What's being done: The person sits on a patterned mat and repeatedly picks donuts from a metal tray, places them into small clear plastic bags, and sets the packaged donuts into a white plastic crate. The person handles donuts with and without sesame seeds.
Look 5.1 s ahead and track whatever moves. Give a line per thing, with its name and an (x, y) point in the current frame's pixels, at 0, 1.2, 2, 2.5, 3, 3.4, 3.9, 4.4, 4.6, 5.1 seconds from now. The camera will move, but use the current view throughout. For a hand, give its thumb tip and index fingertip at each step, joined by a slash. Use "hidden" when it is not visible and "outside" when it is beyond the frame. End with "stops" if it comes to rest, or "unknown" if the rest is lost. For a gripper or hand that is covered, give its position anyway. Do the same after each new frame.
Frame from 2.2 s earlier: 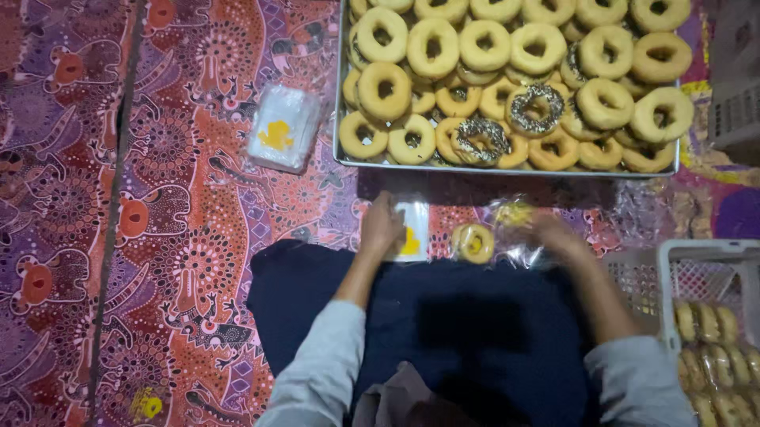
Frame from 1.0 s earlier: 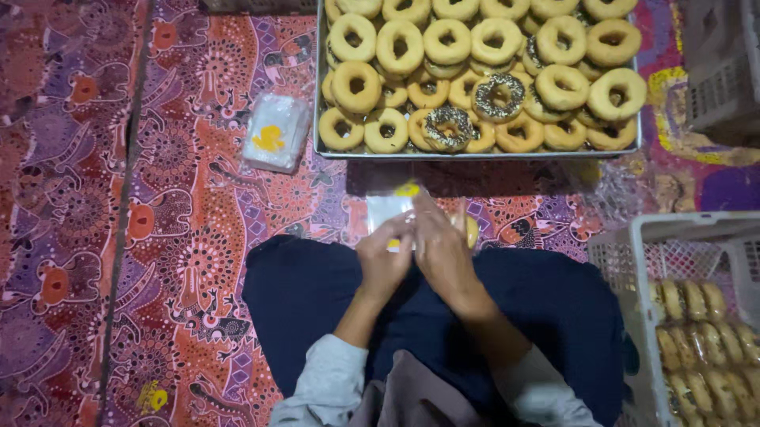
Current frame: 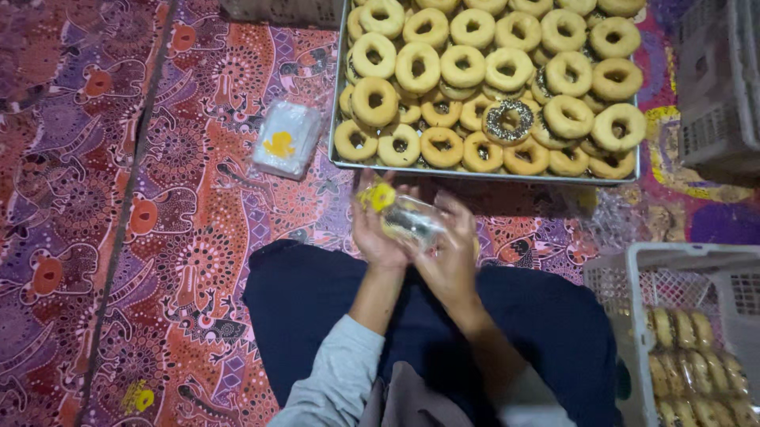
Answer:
bagged donut: (463, 247) (463, 247) (463, 247) (463, 247) (463, 247) (463, 247) (478, 254) (491, 245) (610, 278) outside
sprinkled chocolate donut: (410, 223) (314, 317) (319, 304) (319, 309) (331, 304) (406, 285) (485, 245) (509, 237) (632, 268) outside
clear bag with yellow logo: (398, 211) (314, 315) (318, 301) (320, 310) (332, 305) (406, 286) (486, 245) (510, 238) (635, 269) outside
left hand: (349, 202)/(370, 178) (313, 292)/(323, 289) (298, 286)/(307, 281) (300, 311)/(306, 326) (315, 317)/(315, 328) (385, 292)/(380, 299) (468, 243)/(456, 252) (486, 251)/(483, 242) (539, 281)/(530, 259) (409, 236)/(403, 223)
right hand: (399, 242)/(418, 207) (317, 303)/(303, 289) (337, 285)/(323, 278) (347, 316)/(350, 319) (367, 301)/(359, 295) (514, 227)/(521, 209) (484, 242)/(491, 233) (488, 249)/(498, 227) (610, 281)/(600, 256) outside

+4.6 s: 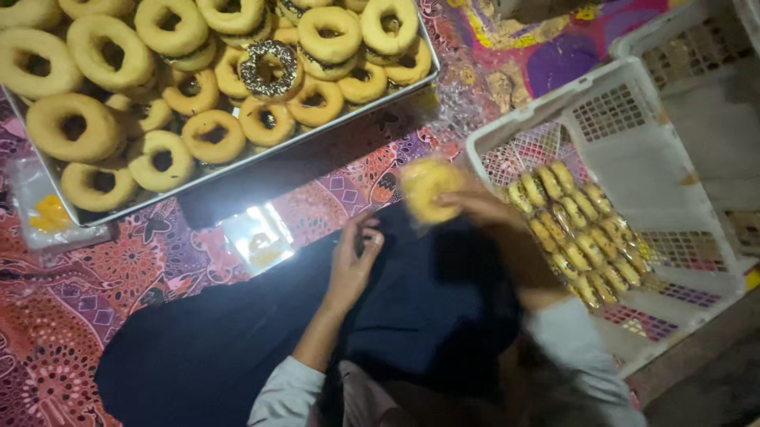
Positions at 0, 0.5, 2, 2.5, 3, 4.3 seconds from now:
bagged donut: (430, 197) (585, 164) (557, 192) stops
sprinkled chocolate donut: (431, 189) (605, 154) (571, 187) stops
sprinkled chocolate donut: (270, 69) (270, 69) (270, 69) (270, 69) (270, 69) (234, 214)
clear bag with yellow logo: (431, 190) (605, 154) (571, 187) stops
clear bag with yellow logo: (259, 238) (262, 243) (230, 255) (208, 211) (195, 195) (181, 218)
left hand: (369, 235)/(357, 213) (251, 238)/(236, 229) (238, 266)/(193, 249) (252, 260)/(234, 252) (165, 192)/(152, 165) (91, 220)/(113, 183)
right hand: (432, 199)/(419, 173) (597, 163)/(612, 151) (245, 237)/(242, 228) (252, 261)/(221, 231) (226, 247)/(202, 224) (220, 269)/(211, 218)

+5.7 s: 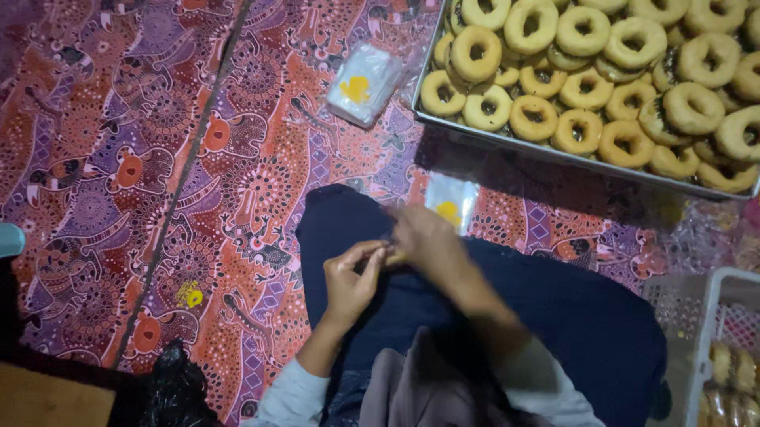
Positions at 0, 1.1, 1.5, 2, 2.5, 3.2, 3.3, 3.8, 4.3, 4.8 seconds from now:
sprinkled chocolate donut: (393, 255) (381, 264) (498, 235) (513, 240) stops
sprinkled chocolate donut: (476, 53) (476, 53) (476, 53) (476, 53) (476, 53) (484, 64) (485, 61) (432, 165) (445, 159) (424, 173)
clear bag with yellow logo: (393, 253) (382, 264) (499, 235) (513, 240) stops
clear bag with yellow logo: (450, 203) (450, 203) (465, 219) (464, 216) (488, 195) (415, 130) (407, 128) (423, 141) (446, 152) (428, 172)
left hand: (377, 246)/(380, 240) (361, 268)/(359, 276) (452, 210)/(447, 188) (441, 213)/(444, 203) (456, 191)/(452, 172) (390, 127)/(385, 117) (379, 125)/(385, 116) (374, 139)/(396, 121) (450, 203)/(418, 177) (452, 237)/(411, 181)
right hand: (402, 218)/(403, 198) (397, 258)/(403, 266) (516, 218)/(515, 215) (482, 198)/(491, 195) (492, 210)/(498, 193) (468, 93)/(503, 64) (466, 74)/(513, 21) (429, 194)/(457, 155) (450, 188)/(469, 150) (431, 207)/(445, 170)

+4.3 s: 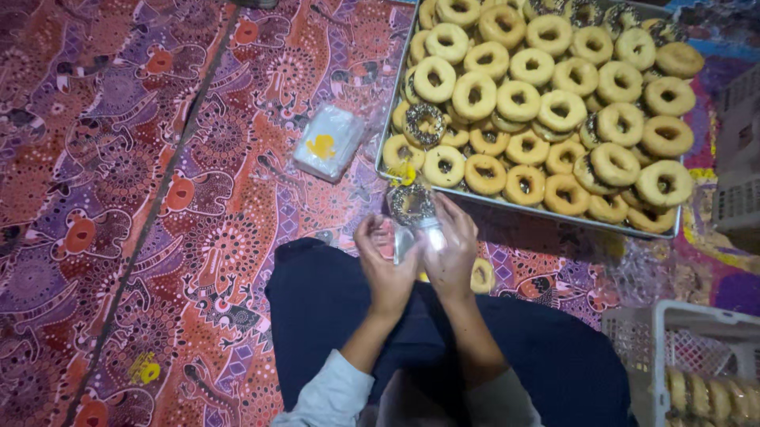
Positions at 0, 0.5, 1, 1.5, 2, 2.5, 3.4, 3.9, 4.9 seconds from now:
sprinkled chocolate donut: (411, 203) (392, 218) (345, 306) (364, 302) (361, 302) (353, 279) (446, 278) (484, 277) (484, 277)
sprinkled chocolate donut: (424, 123) (424, 123) (424, 123) (424, 123) (424, 123) (424, 123) (424, 123) (424, 123) (441, 146)
clear bag with yellow logo: (411, 199) (395, 219) (345, 299) (363, 299) (361, 300) (353, 279) (447, 277) (484, 277) (484, 277)
clear bag with yellow logo: (422, 250) (422, 250) (422, 250) (422, 250) (422, 250) (422, 250) (424, 257) (434, 239) (359, 183)
left hand: (418, 243)/(387, 220) (422, 279)/(380, 227) (322, 286)/(328, 283) (359, 287)/(361, 280) (329, 275)/(334, 266) (324, 285)/(327, 292) (412, 252)/(414, 248) (413, 229)/(407, 213) (339, 178)/(347, 172)
right hand: (418, 230)/(433, 194) (401, 249)/(412, 213) (351, 301)/(352, 294) (369, 273)/(363, 256) (375, 287)/(363, 277) (375, 272)/(375, 275) (473, 254)/(486, 241) (445, 255)/(450, 239) (423, 165)/(453, 137)

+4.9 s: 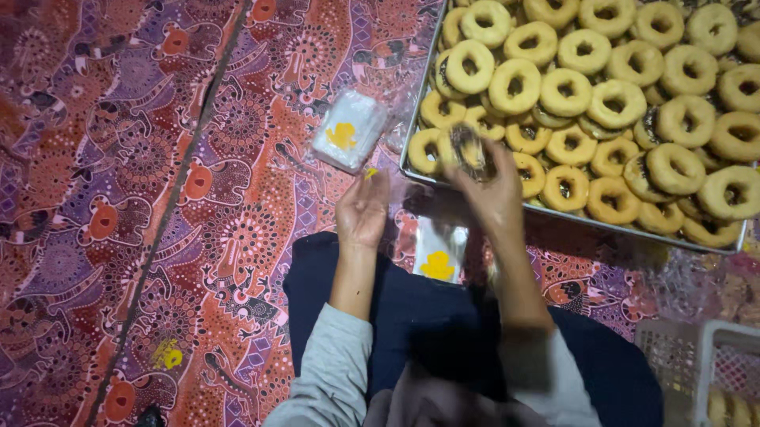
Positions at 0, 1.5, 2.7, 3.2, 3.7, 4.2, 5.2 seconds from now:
sprinkled chocolate donut: hidden hidden hidden hidden hidden (509, 290) outside
sprinkled chocolate donut: (510, 287) (510, 287) (510, 287) (510, 287) (510, 287) (518, 290) outside
sprinkled chocolate donut: (468, 151) (403, 289) (355, 301) (351, 303) (385, 303) (514, 284) outside
clear bag with yellow logo: hidden hidden hidden hidden hidden (509, 290) outside
clear bag with yellow logo: (510, 287) (510, 287) (510, 287) (510, 287) (510, 287) (518, 290) outside
clear bag with yellow logo: (378, 184) (405, 302) (350, 309) (350, 310) (392, 309) (522, 287) outside
left hand: (357, 177)/(365, 171) (385, 303)/(387, 295) (336, 302)/(337, 287) (326, 298)/(333, 298) (371, 317)/(369, 325) (500, 281)/(488, 278) (462, 256)/(456, 239)
right hand: (448, 169)/(481, 139) (400, 306)/(394, 277) (377, 327)/(375, 283) (375, 287)/(371, 287) (408, 303)/(413, 286) (516, 276)/(531, 272) (699, 371)/(710, 353)

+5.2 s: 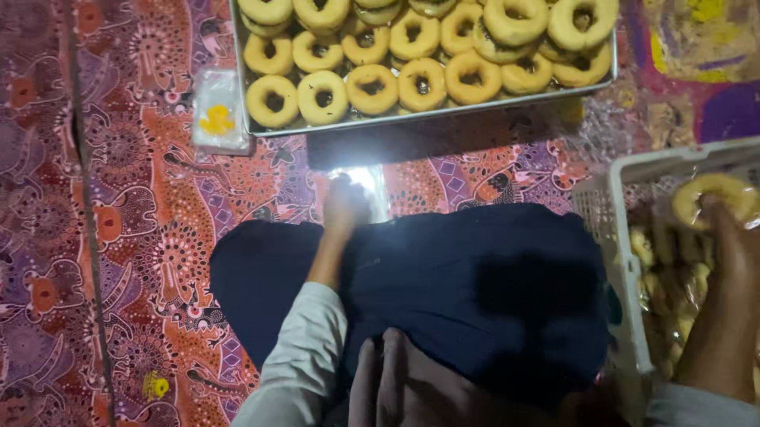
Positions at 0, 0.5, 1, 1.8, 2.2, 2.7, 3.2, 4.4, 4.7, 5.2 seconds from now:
sprinkled chocolate donut: (714, 208) (630, 203) hidden hidden hidden hidden hidden hidden hidden hidden
sprinkled chocolate donut: (715, 204) (638, 204) hidden hidden hidden hidden hidden hidden hidden hidden
sprinkled chocolate donut: (716, 199) (646, 203) hidden hidden hidden hidden hidden hidden hidden hidden
sprinkled chocolate donut: (515, 17) (515, 17) (515, 17) (515, 17) (515, 17) (457, 116) (342, 168) (271, 298) (287, 282) (285, 302)
clear bag with yellow logo: (714, 208) (630, 203) hidden hidden hidden hidden hidden hidden hidden hidden
clear bag with yellow logo: (715, 204) (638, 204) hidden hidden hidden hidden hidden hidden hidden hidden
clear bag with yellow logo: (716, 199) (646, 203) hidden hidden hidden hidden hidden hidden hidden hidden
clear bag with yellow logo: (363, 195) (366, 198) (354, 190) (360, 188) (337, 175) (318, 153) (308, 169) (246, 305) (263, 293) (270, 303)
left hand: (375, 192)/(363, 177) (350, 191)/(345, 181) (353, 196)/(356, 184) (393, 230)/(388, 222) (317, 156)/(307, 151) (282, 148)/(307, 135) (333, 186)/(348, 163) (240, 286)/(244, 279) (253, 287)/(257, 277) (233, 295)/(249, 282)
right hand: (618, 214)/(629, 193) (613, 202)/(629, 189) (590, 175)/(607, 152) (395, 228)/(383, 198) (424, 102)/(435, 101) (443, 148)/(471, 85) (353, 207)/(347, 163) (251, 301)/(238, 294) (268, 249)/(252, 233) (290, 281)/(281, 280)

